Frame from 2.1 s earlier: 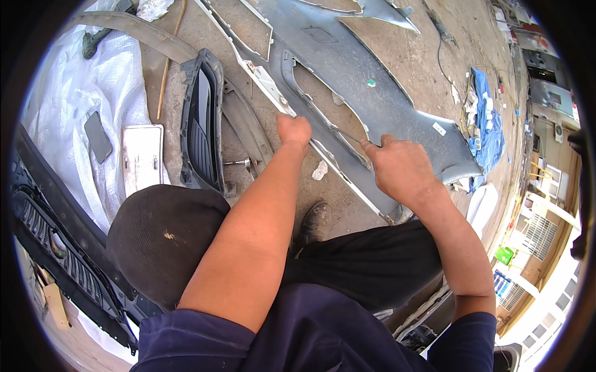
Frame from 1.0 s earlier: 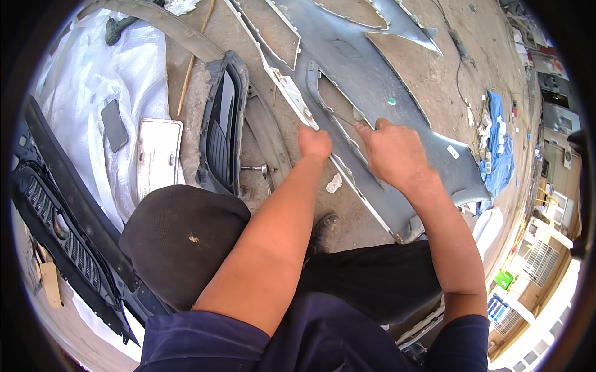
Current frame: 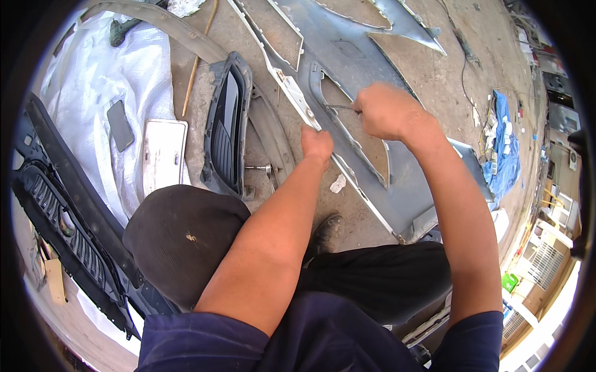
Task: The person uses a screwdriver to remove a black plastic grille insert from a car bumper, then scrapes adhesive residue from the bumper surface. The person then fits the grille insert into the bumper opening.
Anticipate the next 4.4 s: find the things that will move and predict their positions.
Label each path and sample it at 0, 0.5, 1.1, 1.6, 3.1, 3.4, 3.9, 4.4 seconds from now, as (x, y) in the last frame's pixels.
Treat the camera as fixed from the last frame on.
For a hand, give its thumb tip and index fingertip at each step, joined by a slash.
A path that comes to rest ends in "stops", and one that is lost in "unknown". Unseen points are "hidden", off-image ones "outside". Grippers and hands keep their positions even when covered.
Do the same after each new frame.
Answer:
screwdriver with black handle: (350, 108) (351, 114) (372, 114) (365, 117) (342, 136) (349, 131) (359, 130) (357, 126)
right hand: (374, 117)/(368, 114) (373, 127)/(365, 125) (387, 116)/(378, 111) (383, 133)/(376, 123) (350, 158)/(347, 139) (362, 150)/(357, 133) (376, 146)/(372, 135) (373, 141)/(369, 132)

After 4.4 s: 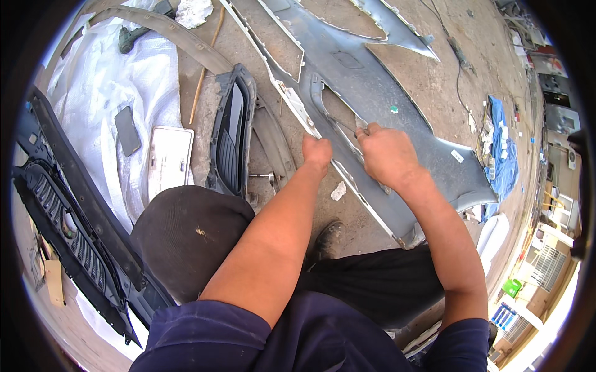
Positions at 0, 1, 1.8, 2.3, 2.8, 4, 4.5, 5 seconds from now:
screwdriver with black handle: (354, 132) (346, 96) (336, 91) (350, 102) (339, 89) (331, 115) (324, 112) (321, 99)
white car bumper with gray inner side: (342, 72) (336, 67) (335, 69) (337, 69) (333, 71) (340, 64) (335, 63) (335, 61)
left hand: (325, 141)/(321, 133) (324, 143)/(321, 133) (326, 143)/(322, 134) (325, 142)/(321, 131) (321, 144)/(318, 134) (329, 138)/(327, 129) (322, 128)/(325, 128) (329, 132)/(326, 126)
right hand: (370, 146)/(366, 138) (363, 106)/(353, 96) (357, 102)/(346, 95) (359, 108)/(352, 99) (358, 103)/(351, 98) (332, 119)/(332, 112) (323, 113)/(325, 106) (318, 123)/(325, 112)

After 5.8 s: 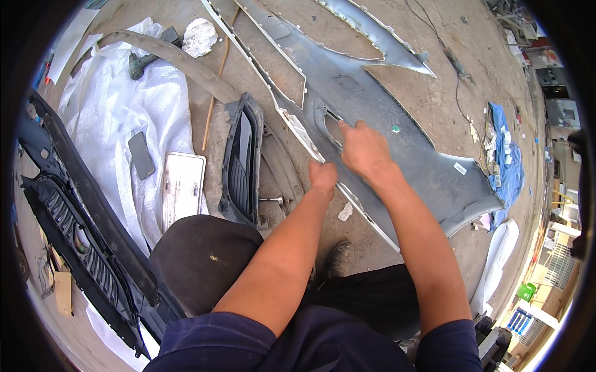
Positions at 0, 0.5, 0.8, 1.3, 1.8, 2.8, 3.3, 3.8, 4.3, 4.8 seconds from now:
screwdriver with black handle: (338, 120) (337, 119) (336, 119) (337, 120) (330, 121) (453, 161) (463, 151) (449, 148) (308, 136) (313, 149)
white car bumper with gray inner side: (337, 87) (336, 87) (335, 87) (336, 87) (335, 88) (427, 107) (456, 103) (335, 57) (258, 85) (258, 85)
thin curved silver trim strip: hidden hidden hidden hidden hidden (336, 164) (328, 170) (339, 143) (54, 310) outside
left hand: (331, 165)/(329, 154) (331, 166)/(328, 154) (330, 165)/(327, 155) (330, 164)/(330, 154) (327, 163)/(323, 154) (330, 173)/(327, 158) (332, 181)/(336, 175) (312, 165)/(312, 151) (84, 328)/(81, 311) outside
right hand: (353, 144)/(344, 123) (352, 141)/(343, 122) (350, 139)/(341, 120) (349, 139)/(344, 121) (339, 142)/(336, 129) (460, 185)/(470, 194) (467, 175)/(474, 184) (458, 170)/(465, 173) (323, 142)/(331, 137) (315, 152)/(321, 149)

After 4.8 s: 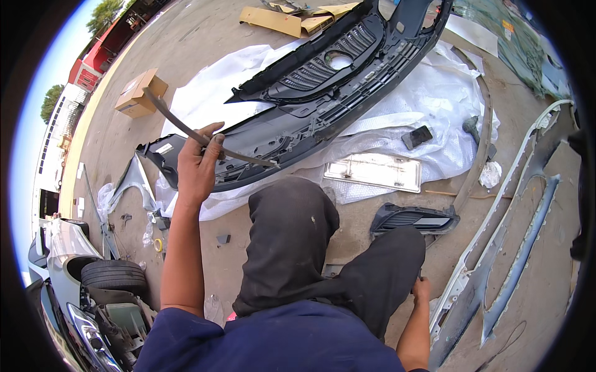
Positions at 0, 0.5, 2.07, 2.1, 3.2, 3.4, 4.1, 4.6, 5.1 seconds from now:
screwdriver with black handle: (419, 273) (413, 263) stops
thin curved silver trim strip: (203, 141) (148, 192) (413, 265) (416, 269) outside outside (457, 269) (473, 246) (485, 224)
black car bumper with grille: (335, 91) (335, 91) (330, 82) (335, 81) (372, 91) (373, 94) (368, 93) (381, 88) (398, 98)
left hand: (221, 137)/(223, 129) (150, 183)/(154, 170) (175, 140)/(175, 129) (169, 134)/(169, 123) (414, 127)/(416, 114) (410, 133)/(409, 124) (363, 134)/(362, 130) (421, 130)/(416, 131) (458, 187)/(452, 195)
right hand: (414, 276)/(415, 280) (424, 207)/(419, 204) (453, 237)/(446, 239) (454, 239)/(447, 242) outside outside (495, 286)/(496, 277) (481, 217)/(479, 212) (480, 213)/(477, 209)

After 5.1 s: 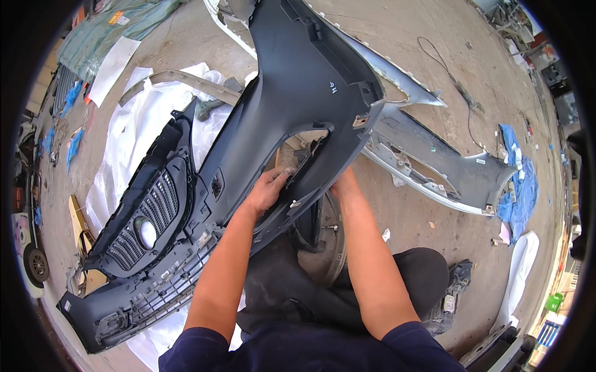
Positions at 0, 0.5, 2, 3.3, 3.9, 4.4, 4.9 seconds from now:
thin curved silver trim strip: (337, 150) (315, 128) (297, 180) (314, 143) (297, 140) (301, 203) (311, 219)
black car bumper with grille: (186, 228) (208, 211) (186, 234) (214, 170) (246, 159) (193, 161) (199, 234)
left hand: (288, 170)/(294, 173) (269, 172)/(276, 180) (234, 227)/(233, 220) (233, 162)/(228, 148) (275, 131)/(263, 127) (225, 185)/(227, 178) (229, 235)/(232, 234)
right hand: (321, 145)/(314, 144) (302, 148)/(297, 146) (319, 155)/(315, 151) (312, 148)/(311, 141) (296, 149)/(294, 142) (296, 154)/(289, 160) (281, 189)/(278, 192)

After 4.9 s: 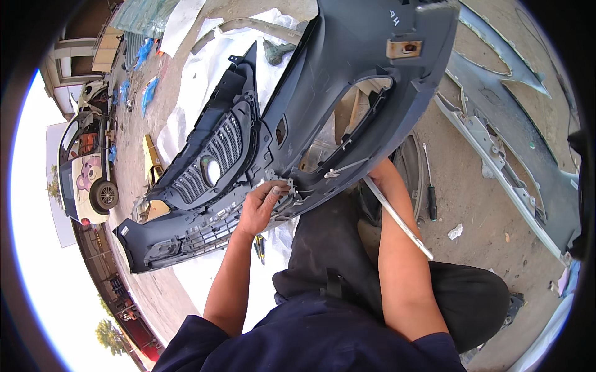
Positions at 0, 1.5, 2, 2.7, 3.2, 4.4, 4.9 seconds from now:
thin curved silver trim strip: (375, 190) (382, 150) (376, 147) (369, 147) (383, 142) (374, 137) (391, 118)
black car bumper with grille: (247, 181) (247, 180) (247, 179) (245, 175) (247, 175) (246, 168) (241, 159)
left hand: (277, 188)/(285, 187) (299, 177)/(298, 169) (302, 177)/(299, 166) (326, 185)/(328, 169) (330, 182)/(327, 174) (364, 164)/(363, 154) (391, 132)/(394, 120)
right hand: (346, 147)/(344, 150) (334, 173)/(331, 179) (331, 171)/(325, 175) (346, 146)/(337, 163) (402, 137)/(376, 138) (424, 177)/(418, 133) (389, 164)/(407, 125)

